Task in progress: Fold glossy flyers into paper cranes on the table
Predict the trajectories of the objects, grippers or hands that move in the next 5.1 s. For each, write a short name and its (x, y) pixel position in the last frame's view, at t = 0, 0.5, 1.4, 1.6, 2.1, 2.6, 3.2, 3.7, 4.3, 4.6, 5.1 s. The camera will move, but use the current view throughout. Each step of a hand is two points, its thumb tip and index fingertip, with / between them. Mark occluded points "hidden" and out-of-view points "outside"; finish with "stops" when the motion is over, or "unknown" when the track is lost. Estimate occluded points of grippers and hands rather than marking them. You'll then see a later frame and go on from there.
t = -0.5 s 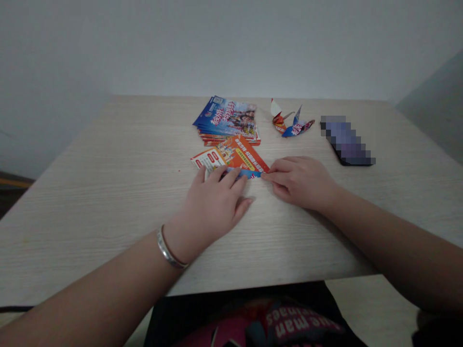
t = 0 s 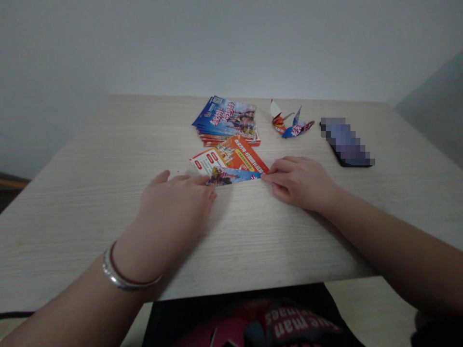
orange and blue glossy flyer: (228, 162) (235, 162) (246, 167) (246, 168) (244, 167) (241, 165) (240, 164) (240, 162) (243, 167) (239, 166) (239, 165)
left hand: (207, 193)/(211, 201) (230, 189)/(230, 176) (255, 189)/(250, 188) (257, 192)/(252, 191) (249, 185)/(241, 188) (241, 182)/(234, 185) (236, 178)/(231, 182) (241, 176)/(240, 177) (237, 183)/(233, 186) (227, 183)/(226, 186) (218, 180)/(214, 183)
right hand: (273, 183)/(265, 182) (271, 181)/(269, 181) (264, 188)/(261, 188) (267, 191)/(266, 193) (277, 183)/(276, 184) (284, 179)/(283, 178) (291, 170)/(289, 169) (270, 182)/(270, 184) (272, 188)/(272, 192) (279, 186)/(279, 189) (287, 183)/(290, 187)

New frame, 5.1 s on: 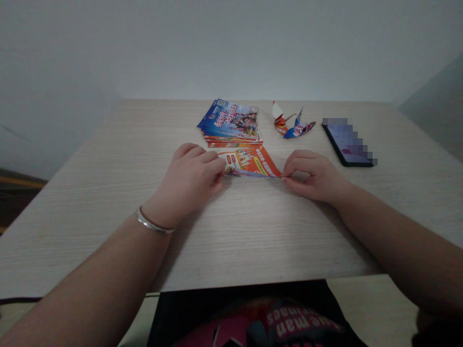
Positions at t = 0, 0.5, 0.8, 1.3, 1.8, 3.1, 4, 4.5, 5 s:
orange and blue glossy flyer: (241, 163) (251, 168) (254, 169) (257, 175) (271, 171) (276, 172) stops
left hand: (221, 177)/(217, 179) (234, 180)/(238, 172) (238, 188)/(241, 180) (238, 185)/(244, 168) (249, 191)/(250, 182) (253, 214)/(260, 185) stops
right hand: (285, 179)/(289, 183) (282, 184)/(274, 182) (289, 173)/(269, 162) (280, 187)/(264, 183) (287, 182)/(292, 188) (279, 172)/(283, 175) (283, 169)/(287, 172) (284, 168)/(287, 171) (267, 176)/(271, 175)

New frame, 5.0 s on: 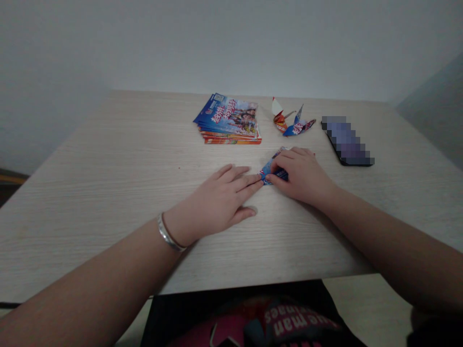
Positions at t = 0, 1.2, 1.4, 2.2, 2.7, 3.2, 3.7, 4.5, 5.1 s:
orange and blue glossy flyer: (276, 169) (274, 171) (273, 172) (274, 171) (251, 153) (255, 156) stops
left hand: (255, 213)/(262, 184) (247, 201)/(246, 190) (247, 196)/(250, 181) (251, 208)/(258, 188) (253, 213)/(252, 187) (247, 210)/(255, 187) (248, 212)/(255, 185) (249, 211)/(255, 190) (251, 210)/(256, 190)
right hand: (268, 175)/(272, 175) (269, 177)/(274, 177) (269, 177)/(274, 178) (268, 175)/(272, 176) (269, 180)/(258, 167) (270, 181)/(254, 173) (269, 181)/(254, 171) (275, 188)/(256, 181) (279, 168)/(267, 160)

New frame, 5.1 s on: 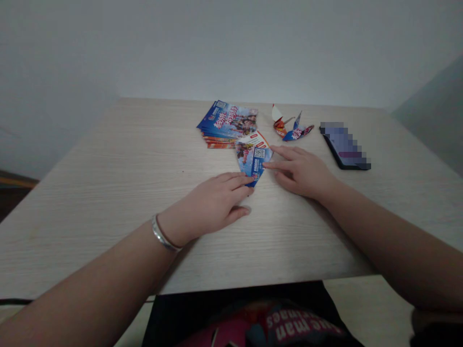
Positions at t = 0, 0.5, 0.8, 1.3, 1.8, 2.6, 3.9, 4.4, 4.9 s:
orange and blue glossy flyer: (252, 159) (253, 159) (255, 160) (258, 164) (261, 166) (261, 171) (256, 168) (256, 174) (259, 172)
left hand: (249, 212)/(254, 193) (249, 210)/(254, 193) (249, 206)/(254, 193) (247, 197)/(247, 188) (248, 191)/(249, 186) (258, 188)/(249, 189) (239, 177)/(236, 183) (246, 182)/(243, 186) (225, 182)/(224, 185)
right hand: (276, 172)/(265, 165) (278, 165)/(273, 153) (278, 164)/(274, 147) (266, 179)/(259, 175) (263, 183)/(257, 182) (265, 183)/(262, 187) (279, 172)/(277, 167) (263, 184)/(261, 187) (274, 178)/(270, 181)

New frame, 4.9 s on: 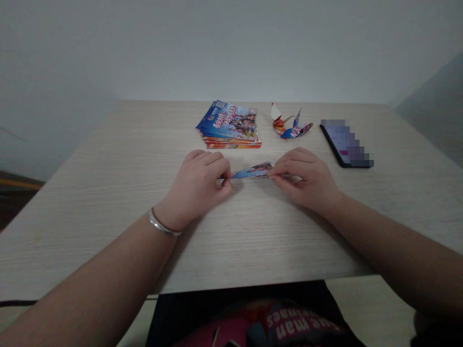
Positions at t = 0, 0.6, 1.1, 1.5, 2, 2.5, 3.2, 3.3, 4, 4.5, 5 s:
orange and blue glossy flyer: (258, 171) (262, 170) (261, 172) (257, 177) (253, 180) (253, 181) (247, 182) (245, 181) (250, 169) stops
left hand: (225, 181)/(224, 183) (215, 176)/(215, 179) (218, 171)/(221, 170) (243, 196)/(253, 184) (242, 196)/(250, 182) (237, 194)/(254, 184) (223, 189)/(225, 187) (223, 190)/(224, 187) (232, 178)/(235, 164) (235, 181)/(241, 152) (233, 173)/(246, 149)
right hand: (272, 176)/(269, 179) (281, 171)/(278, 176) (280, 174)/(275, 177) (274, 182)/(268, 179) (270, 186)/(261, 157) (274, 198)/(273, 191) (274, 195)/(266, 180) (274, 193)/(266, 184) (272, 177)/(277, 179) (268, 188)/(263, 168) (280, 186)/(262, 171)

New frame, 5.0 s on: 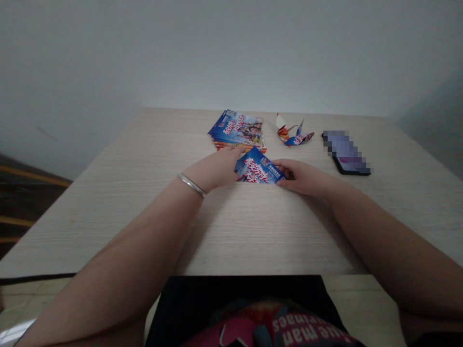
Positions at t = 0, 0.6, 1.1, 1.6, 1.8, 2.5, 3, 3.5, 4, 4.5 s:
orange and blue glossy flyer: (255, 169) (255, 169) (253, 165) (249, 167) (251, 166) (246, 165) (246, 165) (241, 160) stops
left hand: (239, 171)/(251, 152) (238, 182)/(250, 180) (247, 183)/(245, 187) unknown
right hand: (278, 183)/(263, 170) (271, 186)/(272, 183) (268, 183)/(267, 184) (266, 185)/(270, 187) (266, 183)/(269, 185) (260, 182)/(252, 175) (262, 182)/(259, 182) (263, 175)/(260, 174) (267, 176)/(265, 177) (266, 175)/(264, 176)

